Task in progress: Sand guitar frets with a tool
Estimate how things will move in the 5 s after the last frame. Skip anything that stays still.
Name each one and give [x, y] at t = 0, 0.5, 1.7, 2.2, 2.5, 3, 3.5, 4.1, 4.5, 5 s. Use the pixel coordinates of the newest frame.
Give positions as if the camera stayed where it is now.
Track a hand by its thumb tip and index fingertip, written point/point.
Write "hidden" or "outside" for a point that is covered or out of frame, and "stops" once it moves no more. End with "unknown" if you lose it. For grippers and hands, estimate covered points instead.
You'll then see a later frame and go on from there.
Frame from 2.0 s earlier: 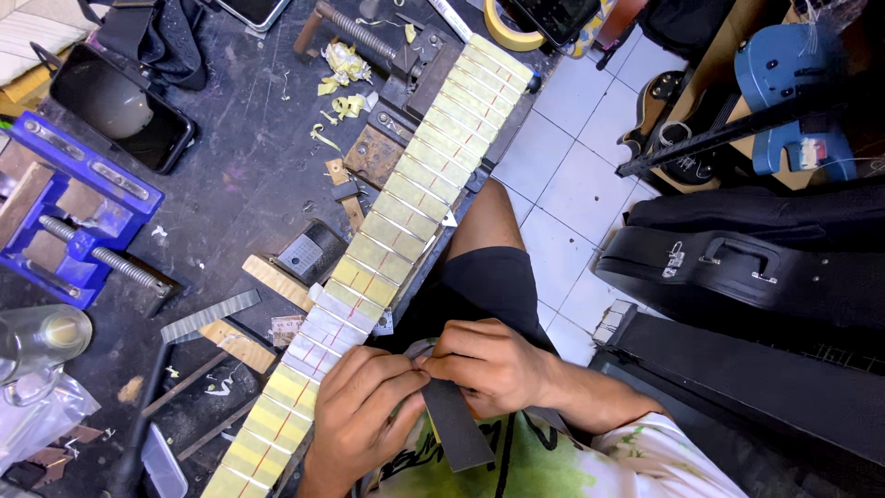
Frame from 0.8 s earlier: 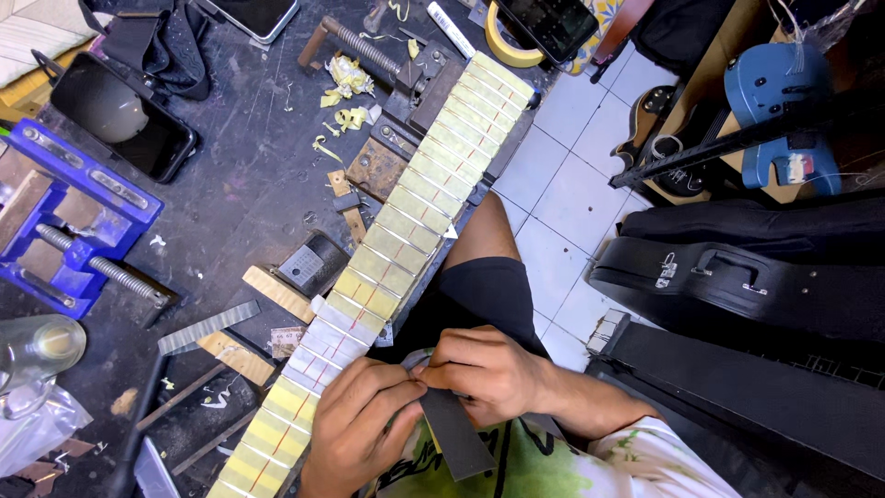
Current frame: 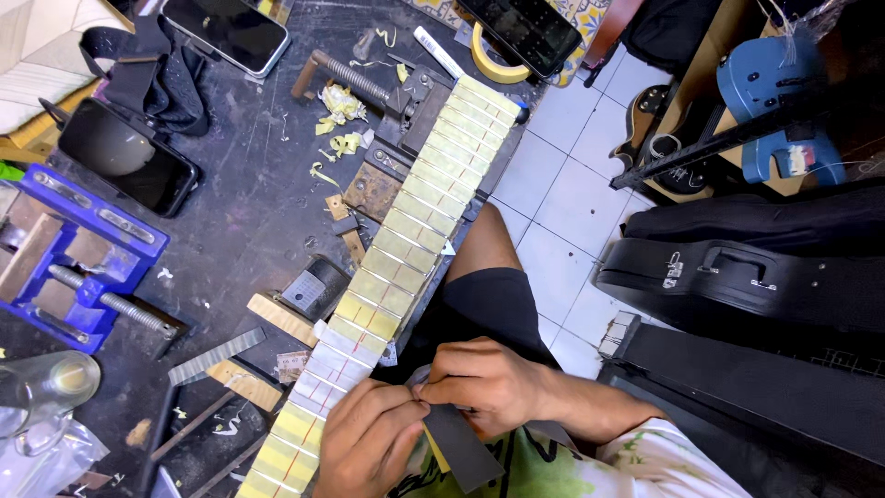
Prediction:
sandpaper strip wrapped around a small fret tool: [458, 443] [464, 437] [462, 418] [467, 414] [471, 417] [477, 424] [477, 434] [489, 395] [495, 399] [511, 404]
left hand: [420, 423]/[425, 412] [426, 424]/[426, 404] [424, 410]/[423, 396] [430, 411]/[431, 399] [434, 406]/[434, 392] [440, 415]/[436, 400] [429, 422]/[429, 404] [387, 383]/[327, 346] [382, 379]/[313, 342] [379, 377]/[319, 353]
right hand: [434, 414]/[418, 393] [438, 411]/[418, 389] [429, 385]/[415, 381] [427, 404]/[422, 385] [435, 401]/[424, 382] [440, 392]/[430, 387] [433, 409]/[417, 390] [424, 382]/[427, 363] [438, 387]/[428, 371] [444, 401]/[438, 374]

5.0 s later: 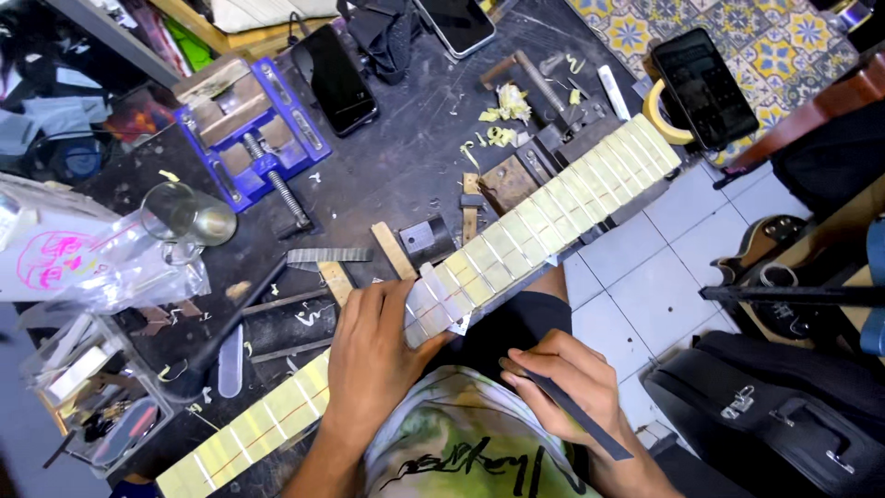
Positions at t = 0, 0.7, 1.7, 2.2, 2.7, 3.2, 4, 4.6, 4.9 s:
sandpaper strip wrapped around a small fret tool: [567, 408] [578, 419] [563, 398] [566, 396] [577, 397] [572, 401] [592, 430] [585, 439] [587, 443]
left hand: [446, 336]/[412, 290] [450, 339]/[399, 292] [434, 341]/[395, 298] [439, 340]/[400, 296] [450, 327]/[415, 278] stops
right hand: [505, 378]/[510, 352] [517, 388]/[530, 365] [500, 369]/[508, 349] [503, 364]/[508, 341] [513, 360]/[521, 338] [506, 365]/[513, 340] [532, 386]/[537, 361] [523, 389]/[535, 370] [524, 391]/[530, 371]

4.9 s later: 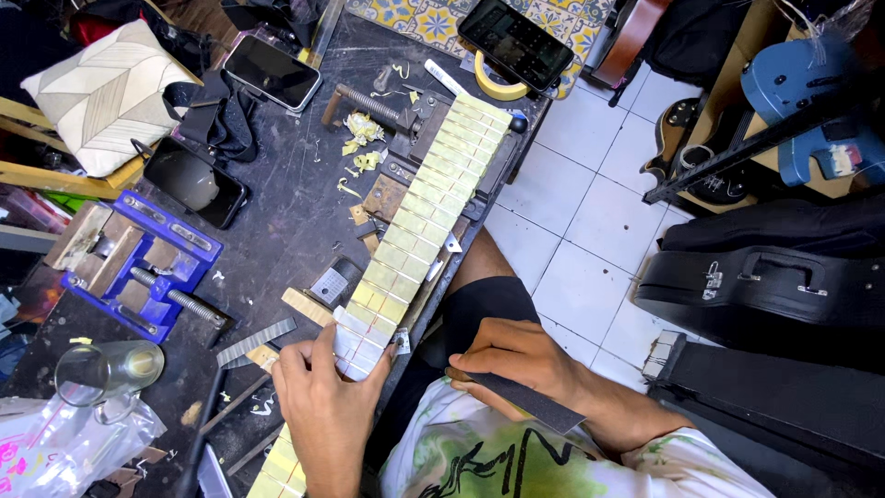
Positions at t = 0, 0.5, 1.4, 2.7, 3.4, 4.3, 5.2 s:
sandpaper strip wrapped around a small fret tool: [523, 398] [525, 408] [479, 362] [438, 321] [394, 295] [425, 316] [378, 300]
left hand: [387, 349]/[331, 325] [384, 353]/[332, 329] [387, 371]/[331, 332] [397, 381]/[336, 334] [395, 388]/[336, 334] [390, 374]/[339, 333] [395, 390]/[340, 333]
right hand: [453, 380]/[449, 360] [451, 386]/[451, 370] [422, 360]/[425, 336] [399, 314]/[405, 299] [356, 293]/[369, 289] [387, 304]/[394, 293] [350, 284]/[362, 278]

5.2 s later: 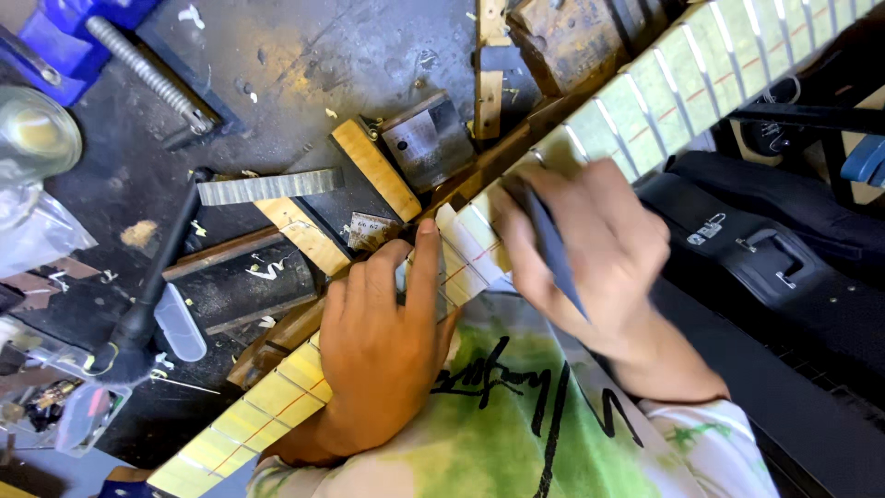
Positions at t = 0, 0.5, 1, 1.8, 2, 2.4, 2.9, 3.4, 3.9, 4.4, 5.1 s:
sandpaper strip wrapped around a small fret tool: [550, 246] [591, 296] [576, 278] [599, 309] [567, 278] [588, 301] [495, 206] [547, 263] [600, 313] [568, 278] [518, 220]
left hand: [459, 305]/[427, 229] [458, 302]/[425, 225] [453, 306]/[423, 224] [457, 305]/[427, 226] [461, 304]/[426, 226] [467, 293]/[425, 231] [471, 289]/[424, 229] [463, 299]/[426, 228] [465, 299]/[425, 228] [467, 290]/[425, 230] [463, 289]/[430, 227]
right hand: [514, 198]/[522, 186] [538, 238]/[556, 226] [533, 238]/[537, 213] [554, 251]/[560, 239] [539, 217]/[542, 202] [541, 248]/[547, 227] [510, 186]/[506, 156] [524, 213]/[531, 192] [547, 254]/[562, 238] [525, 225]/[536, 202] [507, 205]/[524, 178]

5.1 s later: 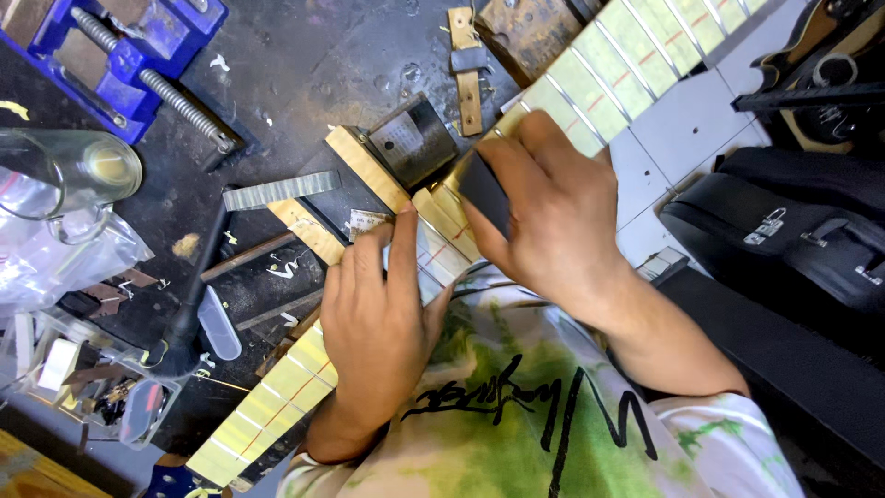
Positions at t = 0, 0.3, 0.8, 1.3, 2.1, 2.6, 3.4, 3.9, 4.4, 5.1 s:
sandpaper strip wrapped around a small fret tool: [483, 194] [620, 294] [647, 347] [637, 389] [615, 357] [620, 356] [625, 367] [627, 399] [587, 405] [546, 418]
left hand: [454, 274]/[410, 212] [451, 280]/[409, 212] [460, 270]/[407, 212] [554, 420]/[537, 369] [524, 372]/[518, 348] [541, 351]/[534, 323] [556, 373]/[547, 341] [554, 382]/[550, 353] [522, 411]/[510, 358] [473, 393]/[493, 365]
right hand: [472, 180]/[482, 152] [563, 265]/[566, 255] [567, 308]/[581, 296] [544, 410]/[545, 383] [705, 360]/[584, 340] [580, 346]/[566, 323] [586, 375]/[579, 342] [581, 399]/[572, 355] [539, 372]/[539, 341] [518, 379]/[500, 348]

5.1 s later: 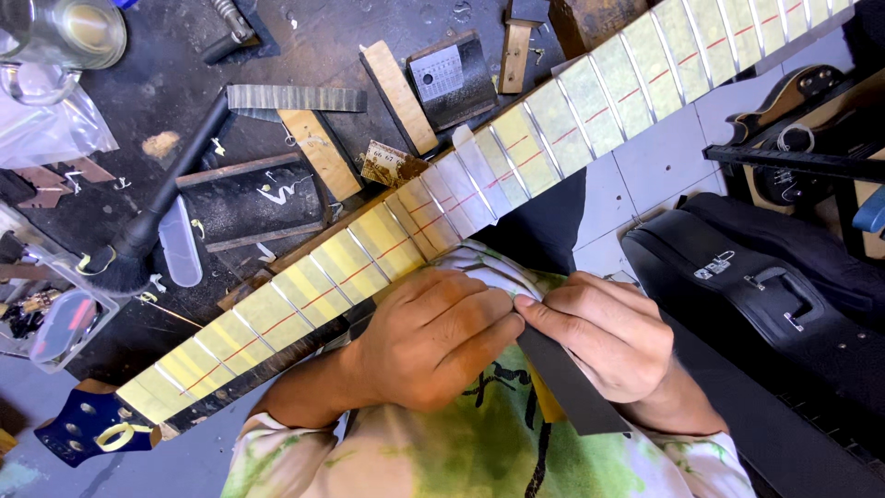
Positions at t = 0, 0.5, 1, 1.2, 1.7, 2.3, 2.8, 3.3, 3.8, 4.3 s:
sandpaper strip wrapped around a small fret tool: [564, 376] [577, 387] [574, 374] [579, 377] [578, 366] [651, 324] [643, 317] [634, 353] [600, 292] [603, 253]
left hand: [494, 340]/[513, 318] [513, 350]/[520, 330] [516, 338]/[526, 323] [530, 338]/[533, 317] [523, 325]/[526, 311] [547, 364]/[543, 311] [536, 341]/[536, 308] [518, 360]/[514, 322] [469, 273]/[441, 227] [461, 235]/[420, 185]
right hand: [539, 334]/[519, 304] [533, 331]/[521, 306] [544, 340]/[532, 307] [539, 337]/[527, 298] [525, 322]/[516, 288] [533, 318]/[547, 278] [532, 319]/[532, 286] [536, 349]/[543, 300] [533, 232]/[557, 213] [534, 207]/[554, 191]

